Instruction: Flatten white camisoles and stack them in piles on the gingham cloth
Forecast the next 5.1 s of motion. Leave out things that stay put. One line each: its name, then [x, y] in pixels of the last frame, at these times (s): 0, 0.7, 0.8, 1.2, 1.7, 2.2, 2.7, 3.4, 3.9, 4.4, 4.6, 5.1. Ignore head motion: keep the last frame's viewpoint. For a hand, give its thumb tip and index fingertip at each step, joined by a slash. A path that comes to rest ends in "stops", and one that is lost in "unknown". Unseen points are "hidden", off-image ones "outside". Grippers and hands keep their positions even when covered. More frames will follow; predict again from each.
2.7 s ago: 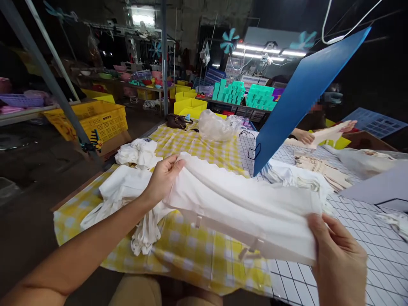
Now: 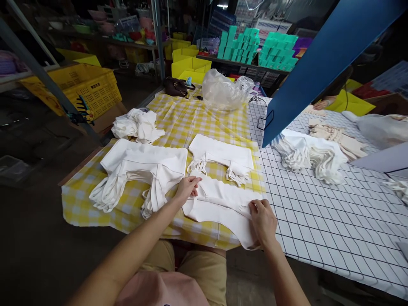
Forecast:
white camisole: [222, 207] [223, 205] [223, 206] [223, 208] [223, 206] [224, 204] [220, 204] [251, 162] [223, 215] stops
left hand: [200, 178]/[202, 181] [187, 209]/[190, 213] [187, 212]/[191, 214] [183, 226]/[188, 226] [183, 228]/[187, 228] [184, 199]/[185, 193] [194, 178]/[190, 175] [204, 140]/[198, 144] [179, 218]/[188, 217] [170, 222]/[188, 216] [168, 223]/[187, 215] [170, 220]/[187, 214]
right hand: [251, 203]/[250, 205] [265, 235]/[264, 232] [267, 238]/[266, 235] [266, 243]/[265, 238] [273, 244]/[272, 237] [267, 221]/[265, 218] [254, 202]/[258, 206] [315, 175]/[315, 177] [267, 245]/[260, 238] [265, 248]/[258, 241] [266, 249]/[258, 240] [271, 247]/[262, 238]

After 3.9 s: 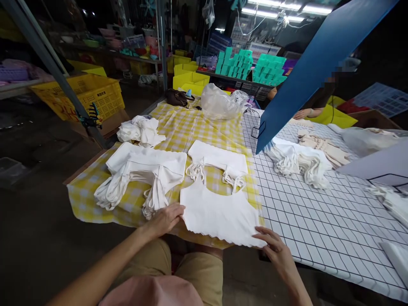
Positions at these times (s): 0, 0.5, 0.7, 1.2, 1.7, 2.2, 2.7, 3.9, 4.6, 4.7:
white camisole: [220, 215] [219, 215] [219, 215] [220, 214] [243, 203] [225, 157] [156, 143] [150, 160] [147, 156] [147, 156]
left hand: [178, 216]/[187, 215] [169, 221]/[187, 215] [167, 221]/[185, 214] [169, 217]/[186, 212] [179, 167]/[179, 176] [158, 120]/[164, 129] [85, 105]/[100, 114] [125, 144]/[124, 147] [139, 157]/[144, 155] [140, 155]/[143, 152]
right hand: [260, 242]/[254, 236] [259, 245]/[253, 239] [259, 246]/[253, 239] [264, 244]/[256, 236] [315, 204]/[310, 202] [300, 140]/[295, 152] [225, 120]/[226, 132] [183, 154]/[185, 158] [175, 162]/[173, 159] [181, 161]/[180, 157]

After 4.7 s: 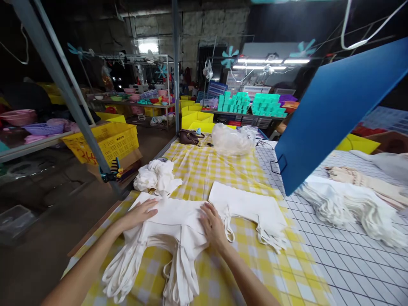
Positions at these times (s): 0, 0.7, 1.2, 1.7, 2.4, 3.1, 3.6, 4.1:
white camisole: [246, 206] [246, 206] [247, 205] [247, 204] [294, 224] [272, 285] [265, 279] [265, 280]
left hand: [157, 210]/[160, 203] [214, 189]/[211, 190] [214, 189]/[214, 189] [216, 187]/[215, 187] [233, 186]/[229, 187] [230, 280]/[229, 267] outside [234, 303]/outside
right hand: [204, 215]/[201, 208] [278, 212]/[281, 210] [277, 211]/[274, 206] [276, 209]/[273, 211] [347, 233]/[338, 230] outside/[330, 305] outside outside

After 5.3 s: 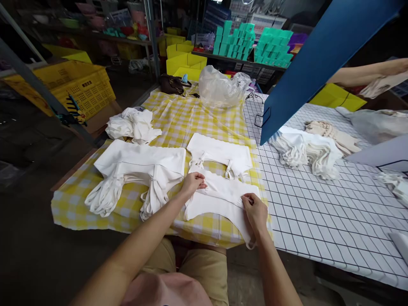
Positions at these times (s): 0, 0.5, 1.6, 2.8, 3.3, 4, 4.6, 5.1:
white camisole: [222, 198] [222, 199] [221, 200] [238, 183] [225, 213] [224, 215] [217, 213] [114, 187]
left hand: [204, 180]/[204, 179] [203, 186]/[201, 184] [185, 226]/[188, 222] [201, 158]/[198, 164] [177, 208]/[193, 210] [172, 220]/[191, 216] [134, 185]/[143, 188] [28, 145]/[55, 148]
right hand: [244, 196]/[243, 199] [248, 202]/[249, 201] [263, 250]/[258, 246] [279, 179]/[274, 182] [270, 236]/[263, 232] [267, 243]/[260, 238] unknown

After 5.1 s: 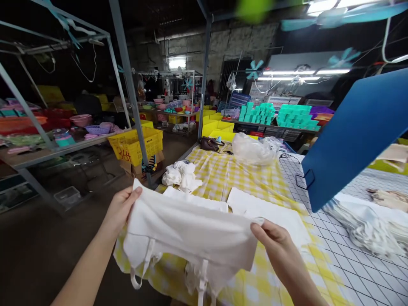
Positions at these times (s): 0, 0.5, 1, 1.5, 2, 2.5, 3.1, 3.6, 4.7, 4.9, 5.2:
white camisole: [190, 234] [195, 210] [193, 209] [193, 209] [193, 209] [193, 209] [191, 211] [192, 212] [189, 209] stops
left hand: [145, 189]/[148, 191] [170, 189]/[170, 191] [175, 192]/[175, 183] [174, 200]/[176, 196] [163, 245]/[159, 245] [152, 244]/[151, 250] [140, 233]/[141, 237] [142, 226]/[141, 233] [145, 233]/[140, 225] [182, 209]/[179, 198] [227, 197]/[227, 193]
right hand: [251, 224]/[247, 232] [225, 204]/[224, 211] [221, 206]/[220, 199] [219, 216]/[216, 210] [234, 258]/[230, 254] [205, 264]/[204, 263] [201, 259]/[207, 273] [212, 246]/[209, 257] [243, 269]/[238, 264] [284, 240]/[280, 236] [303, 224]/[302, 222]

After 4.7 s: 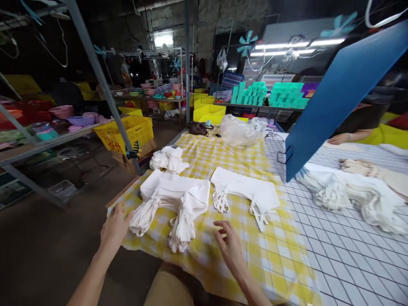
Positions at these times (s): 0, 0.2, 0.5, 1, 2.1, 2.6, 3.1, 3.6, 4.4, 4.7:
white camisole: [244, 187] [244, 187] [244, 187] [242, 187] [242, 187] [248, 183] [267, 199] [246, 251] [258, 231] [256, 220]
left hand: [133, 210]/[128, 204] [165, 187]/[163, 178] [210, 174]/[210, 172] [217, 172]/[217, 170] [216, 169]/[218, 172] [223, 162]/[223, 162] [218, 164]/[218, 169] [209, 214]/[211, 217] [217, 196]/[212, 203] [215, 192]/[210, 198]
right hand: [216, 228]/[213, 226] [255, 205]/[254, 203] [276, 192]/[276, 190] [275, 188]/[272, 185] [273, 187]/[270, 188] [280, 186]/[275, 187] [341, 202]/[337, 205] [290, 240]/[292, 248] [311, 235]/[313, 241] [311, 229]/[312, 234]

